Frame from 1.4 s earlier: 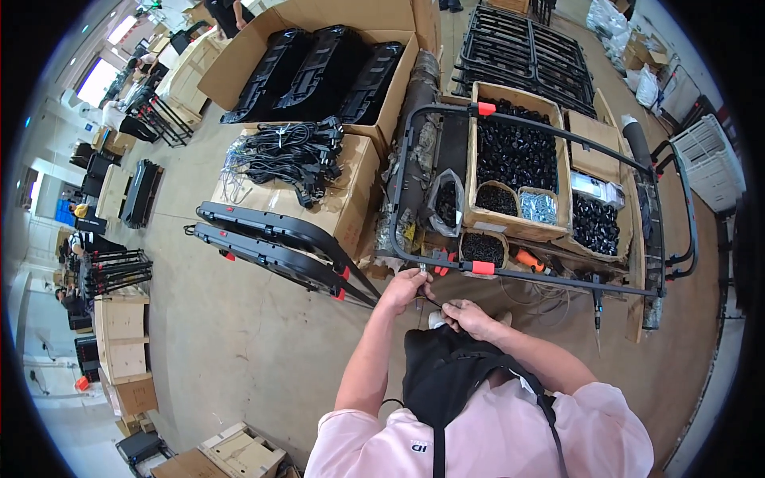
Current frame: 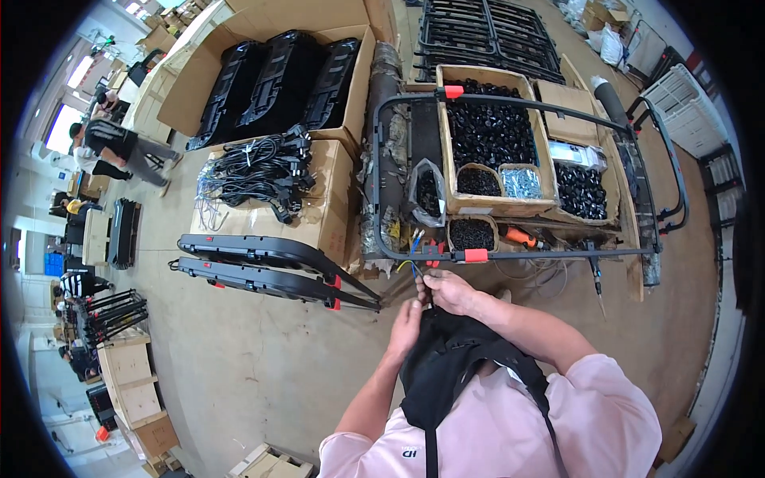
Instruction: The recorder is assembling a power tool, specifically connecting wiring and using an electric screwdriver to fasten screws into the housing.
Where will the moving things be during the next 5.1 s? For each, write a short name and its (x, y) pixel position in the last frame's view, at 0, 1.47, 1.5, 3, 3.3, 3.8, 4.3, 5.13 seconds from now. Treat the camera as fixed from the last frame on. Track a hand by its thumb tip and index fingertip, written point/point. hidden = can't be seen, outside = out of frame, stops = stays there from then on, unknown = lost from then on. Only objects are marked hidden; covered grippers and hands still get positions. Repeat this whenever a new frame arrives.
black power cord with colored wire ends: (418, 276) (410, 241) (411, 238) (406, 233) (404, 235) (408, 234) (403, 235) (397, 234)
left hand: (413, 304)/(413, 302) (411, 281)/(414, 282) (410, 278)/(413, 280) (417, 269)/(426, 271) (417, 268)/(426, 272) (419, 270)/(429, 273) (421, 271)/(430, 274) (412, 267)/(420, 270)
right hand: (425, 277)/(419, 280) (411, 192)/(407, 203) (412, 188)/(407, 199) (398, 211)/(400, 216) (397, 213)/(399, 216) (430, 202)/(431, 202) (429, 210)/(432, 208) (422, 201)/(422, 199)

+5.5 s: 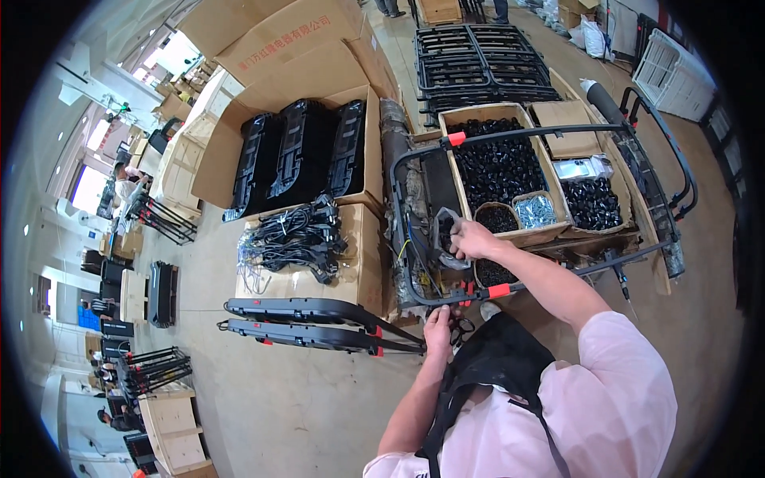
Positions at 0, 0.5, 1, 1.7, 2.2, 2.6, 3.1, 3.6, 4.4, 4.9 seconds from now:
black power cord with colored wire ends: (427, 277) (433, 273) (436, 275) (438, 316) (445, 315) (442, 318) (441, 318) (450, 308) (445, 301) (438, 294)
red-handled pliers: (465, 292) (465, 292) (465, 292) hidden hidden hidden hidden (465, 301) (483, 331) (471, 331)
small black cord clip: (455, 249) (479, 319) (450, 311) (446, 313) (443, 315) (437, 320) (437, 318) hidden hidden hidden
left hand: (445, 307)/(452, 309) (444, 307)/(450, 310) (444, 307)/(449, 310) (446, 319)/(449, 318) (446, 324)/(449, 319) (445, 322)/(451, 323) (443, 322)/(451, 323) (446, 325)/(452, 325) (448, 321)/(456, 321) (447, 319)/(454, 320)
right hand: (456, 241)/(457, 238) (480, 320)/(477, 322) (450, 307)/(445, 309) (448, 317)/(445, 311) (451, 313)/(449, 306) (446, 318)/(441, 315) (448, 318)/(442, 314) (466, 317)/(475, 299) (478, 340)/(483, 339) (483, 342)/(478, 317)

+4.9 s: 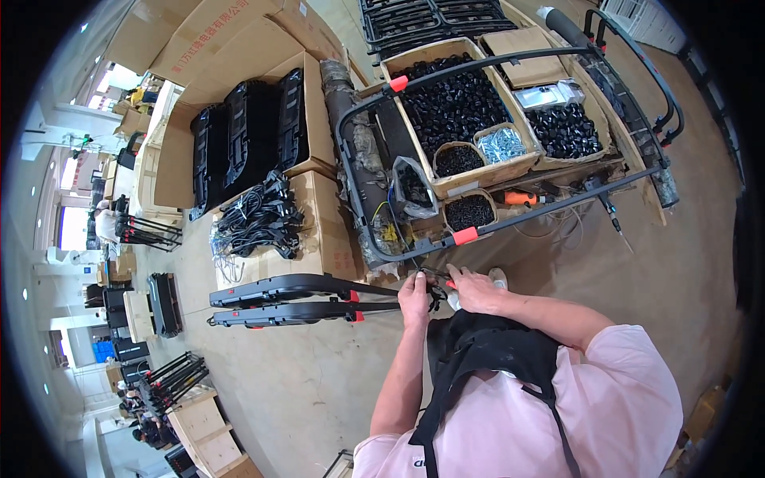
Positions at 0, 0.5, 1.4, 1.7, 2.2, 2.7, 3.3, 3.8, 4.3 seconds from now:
black power cord with colored wire ends: (406, 249) (415, 245) (401, 233) (402, 233) (400, 224) (401, 224) (396, 221) (394, 214) (375, 173)
red-handled pliers: (448, 282) (443, 285) (427, 291) (420, 291) (420, 286) (428, 286) (427, 282) (452, 265) (433, 246)
left hand: (421, 273)/(429, 273) (419, 274)/(424, 271) (412, 233)/(403, 237) (414, 228)/(405, 234) (415, 225)/(407, 233) (413, 223)/(406, 231) (411, 224)/(404, 232) (409, 224)/(403, 232) (352, 186)/(343, 180)
right hand: (463, 291)/(454, 266) (460, 295)/(445, 262) (436, 307)/(428, 270) (426, 308)/(427, 271) (422, 306)/(427, 271) (430, 303)/(430, 271) (435, 294)/(438, 288) (450, 277)/(461, 273) (433, 249)/(434, 256)

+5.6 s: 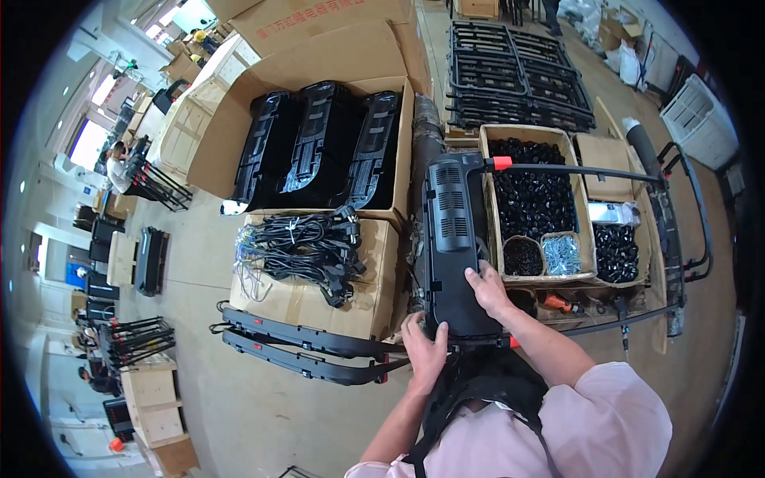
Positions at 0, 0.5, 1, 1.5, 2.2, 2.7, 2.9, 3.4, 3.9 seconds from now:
orange power screwdriver: (557, 304) (557, 304) (557, 304) (557, 304) (554, 307) (572, 308) (578, 327) (628, 357) (618, 309)
handful of black screws: hidden hidden hidden hidden (502, 317) (505, 311) (511, 309) (524, 309) (533, 298)
left hand: (442, 325)/(424, 315) (436, 331)/(423, 313) (431, 330)/(420, 312) (517, 312)/(521, 307) (500, 319)/(502, 312) (517, 304)/(513, 311) (526, 300)/(519, 311) (533, 293)/(533, 303) (531, 272)/(539, 281)
right hand: (468, 270)/(468, 269) (463, 277)/(464, 275) (465, 281)/(470, 275) (563, 364)/(555, 369) (537, 299)/(533, 304) (564, 302)/(559, 304) (571, 322)/(567, 317) (604, 356)/(616, 331) (589, 315)/(601, 286)

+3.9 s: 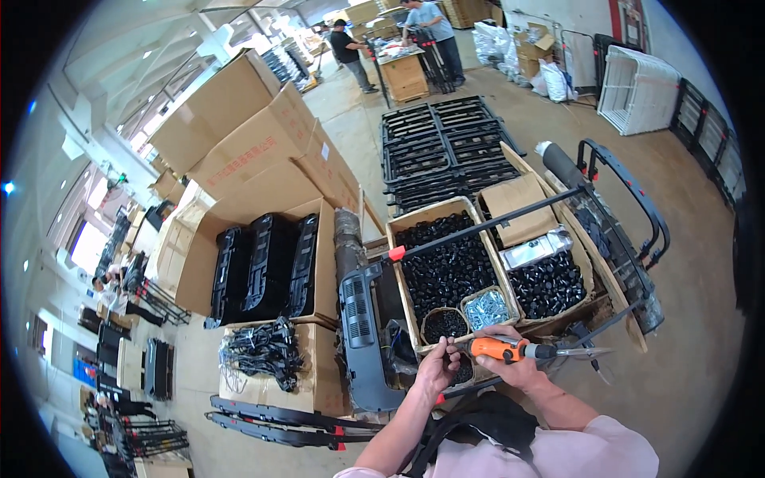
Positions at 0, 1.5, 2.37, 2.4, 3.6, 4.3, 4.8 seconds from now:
orange power screwdriver: (500, 349) (354, 325) (335, 331) (333, 329) (426, 397) (438, 405) (425, 410)
handful of black screws: (449, 358) (378, 376) (388, 378) (388, 378) (418, 409) (400, 426) hidden
left hand: (441, 337)/(451, 342) (370, 364)/(379, 356) (380, 365)/(392, 361) (380, 365)/(392, 361) (403, 391)/(413, 389) (390, 411)/(401, 410) (405, 381)/(408, 382)
right hand: (481, 362)/(488, 332) (354, 338)/(352, 313) (342, 344)/(336, 330) (341, 343)/(335, 329) (426, 408)/(418, 382) (436, 414)/(433, 388) (424, 416)/(421, 394)

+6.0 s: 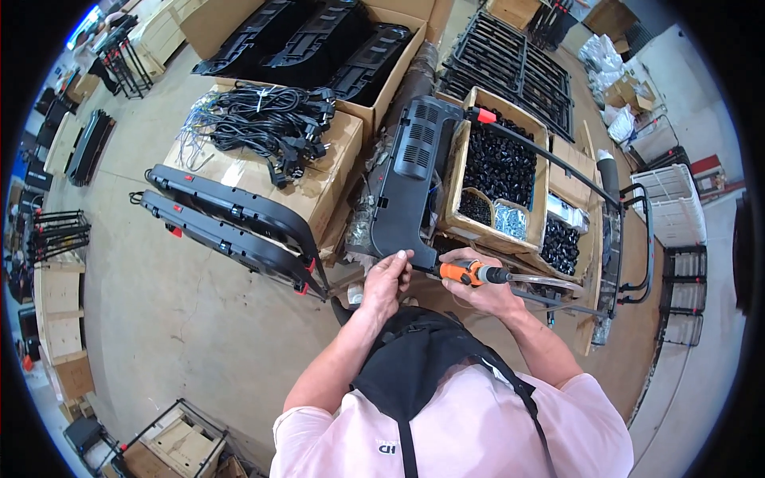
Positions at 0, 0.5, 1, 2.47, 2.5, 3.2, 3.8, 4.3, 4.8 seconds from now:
orange power screwdriver: (465, 274) (478, 276) (463, 280) (454, 250) (454, 249) (448, 238) (416, 212) (399, 212) (403, 212)
handful of black screws: (400, 278) (406, 290) (407, 290) (389, 276) (389, 274) (391, 262) (399, 272) (390, 274) (386, 271)
left hand: (402, 253)/(412, 256) (403, 265)/(414, 268) (402, 265)/(415, 266) (383, 247)/(396, 257) (382, 245)/(396, 255) (388, 234)/(402, 241) (395, 247)/(410, 248) (388, 249)/(402, 251) (385, 247)/(396, 250)
right hand: (448, 285)/(447, 261) (453, 287)/(455, 258) (442, 291)/(442, 260) (430, 262)/(434, 227) (430, 262)/(434, 227) (425, 252)/(427, 218) (395, 224)/(400, 195) (383, 225)/(382, 202) (386, 226)/(383, 203)

